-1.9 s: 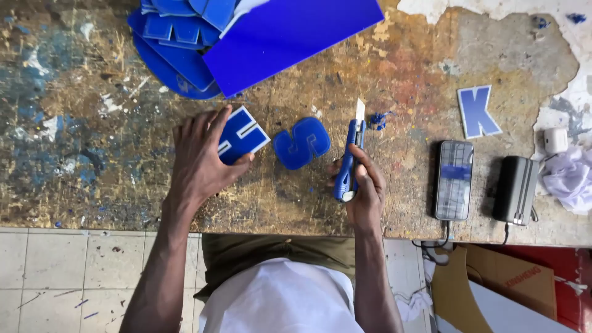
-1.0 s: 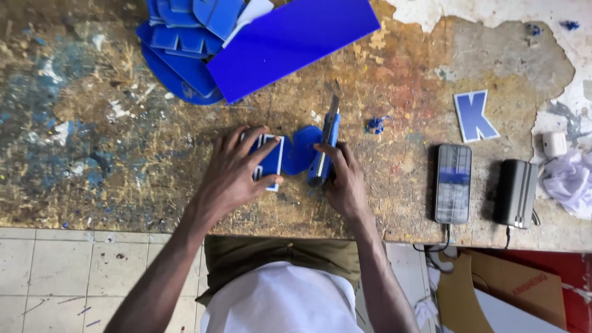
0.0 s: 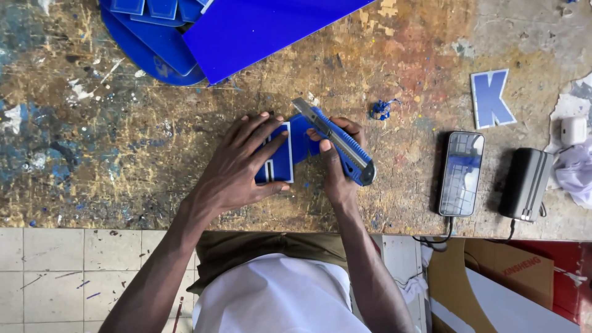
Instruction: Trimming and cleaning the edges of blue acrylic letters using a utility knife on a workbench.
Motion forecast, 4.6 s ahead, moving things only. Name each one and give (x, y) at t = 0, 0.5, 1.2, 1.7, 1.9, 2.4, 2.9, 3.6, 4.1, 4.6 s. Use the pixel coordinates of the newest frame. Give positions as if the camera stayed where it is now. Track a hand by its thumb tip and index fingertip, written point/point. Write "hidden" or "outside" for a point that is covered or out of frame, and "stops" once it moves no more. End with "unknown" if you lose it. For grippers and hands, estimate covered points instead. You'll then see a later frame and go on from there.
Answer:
blue utility knife: (338, 143) (330, 166) (327, 169) (324, 171) (322, 172) (321, 173) (318, 174) (313, 176) stops
right hand: (329, 141)/(337, 122) (309, 153)/(318, 141) (308, 154)/(313, 144) (306, 155)/(310, 145) (305, 157)/(308, 146) (303, 158)/(305, 145) (303, 159)/(304, 146) (297, 162)/(302, 151) stops

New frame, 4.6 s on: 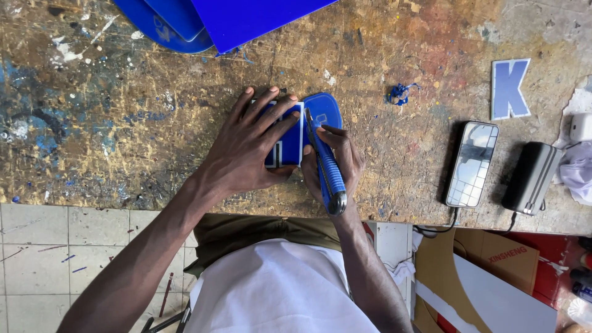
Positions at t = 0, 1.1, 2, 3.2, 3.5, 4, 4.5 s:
blue utility knife: (327, 163) (327, 165) (325, 176) (330, 162) stops
right hand: (311, 146)/(317, 133) (310, 150)/(317, 136) (310, 161)/(315, 149) (315, 146)/(322, 132) (312, 145)/(321, 132) (319, 145)/(326, 131) (317, 144)/(323, 131)

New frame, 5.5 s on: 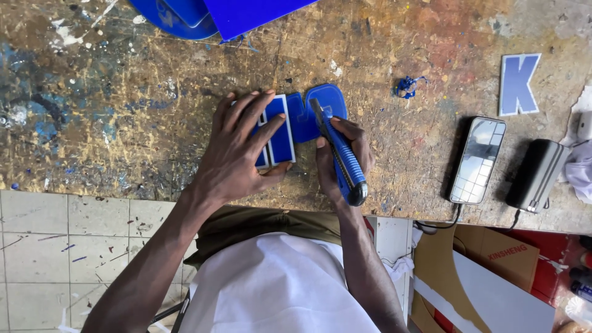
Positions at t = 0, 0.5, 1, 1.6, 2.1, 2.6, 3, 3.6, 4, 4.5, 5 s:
blue letter H with white border: (265, 131) (276, 127) (278, 122) stops
blue utility knife: (340, 153) (341, 146) (337, 143) (335, 143) (334, 144) (334, 144) (333, 144) (332, 145) (330, 147) (329, 148) (325, 149)
left hand: (287, 165)/(284, 119) (300, 159)/(292, 114) (301, 155)/(297, 109) (299, 157)/(298, 110) (306, 161)/(298, 106) (302, 161)/(296, 106) (299, 165)/(296, 107) (302, 163)/(295, 106) (303, 160)/(296, 106) (299, 157)/(295, 105) (298, 158)/(296, 105)
right hand: (323, 137)/(333, 124) (319, 129)/(330, 113) (316, 129)/(325, 114) (316, 129)/(323, 114) (313, 132)/(323, 114) (313, 133)/(323, 114) (312, 133)/(322, 114) (311, 134)/(321, 114) (308, 134)/(319, 116) stops

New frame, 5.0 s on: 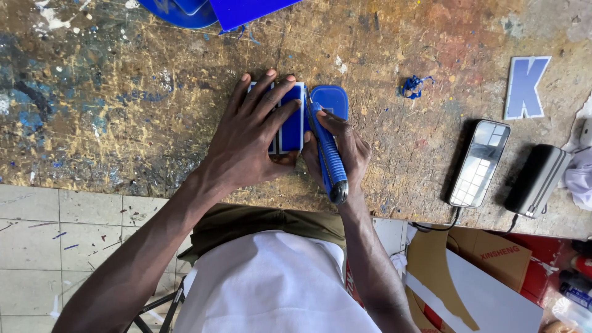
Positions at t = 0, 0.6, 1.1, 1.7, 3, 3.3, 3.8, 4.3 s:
blue letter H with white border: (278, 117) (279, 117) (278, 118) (279, 118) (279, 118) (277, 117) (265, 117) (210, 106)
blue utility knife: (328, 150) (330, 166) (330, 168) (333, 145) (334, 165) (333, 168) (348, 160) (361, 157)
left hand: (299, 157)/(299, 102) (299, 154)/(298, 101) (297, 154)/(298, 101) (299, 156)/(298, 102) (301, 152)/(298, 101) (303, 156)/(299, 100) (295, 158)/(288, 97) (272, 141)/(269, 99)
right hand: (310, 134)/(320, 117) (310, 151)/(320, 135) (310, 156)/(320, 141) (312, 131)/(324, 114) (314, 151)/(322, 136) (312, 154)/(322, 137) (327, 150)/(343, 130) (345, 149)/(359, 124)

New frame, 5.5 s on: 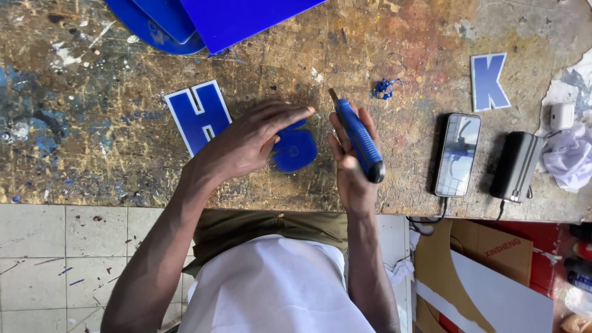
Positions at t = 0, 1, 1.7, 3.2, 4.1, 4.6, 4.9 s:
blue utility knife: (358, 137) (338, 156) (330, 174) (328, 174) (333, 165) stops
left hand: (278, 144)/(308, 109) (326, 143)/(309, 112) (304, 154)/(303, 127) (304, 153)/(308, 126) (302, 130)/(312, 126) (300, 126)/(305, 130) (294, 134)/(303, 127)
right hand: (344, 162)/(363, 114) (338, 155)/(340, 117) (328, 166)/(326, 134) (325, 165)/(323, 134) (334, 161)/(338, 128) stops

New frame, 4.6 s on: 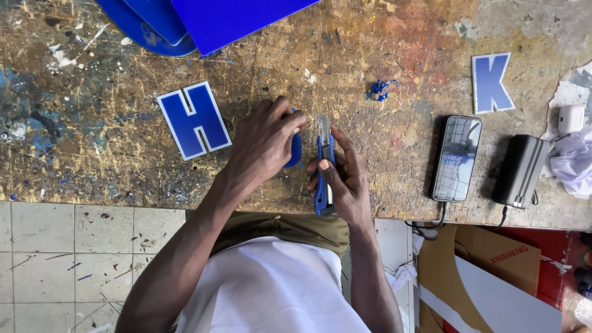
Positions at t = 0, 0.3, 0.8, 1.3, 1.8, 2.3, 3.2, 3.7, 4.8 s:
blue utility knife: (325, 166) (323, 166) (318, 175) (319, 175) (326, 170) (319, 170) (329, 156) (310, 125) (325, 154)
left hand: (292, 128)/(297, 132) (287, 135)/(295, 129) (281, 133)/(294, 131) (279, 132)/(297, 130) (280, 134)/(298, 131) (282, 134)/(293, 127) (286, 138)/(288, 137) (271, 126)/(274, 136) (289, 134)/(290, 137)
right hand: (326, 164)/(333, 130) (323, 163)/(332, 129) (316, 168)/(315, 134) (317, 168)/(314, 134) (319, 165)/(312, 134) (313, 169)/(306, 134) (328, 157)/(333, 121) (296, 133)/(312, 105) (302, 149)/(329, 140)

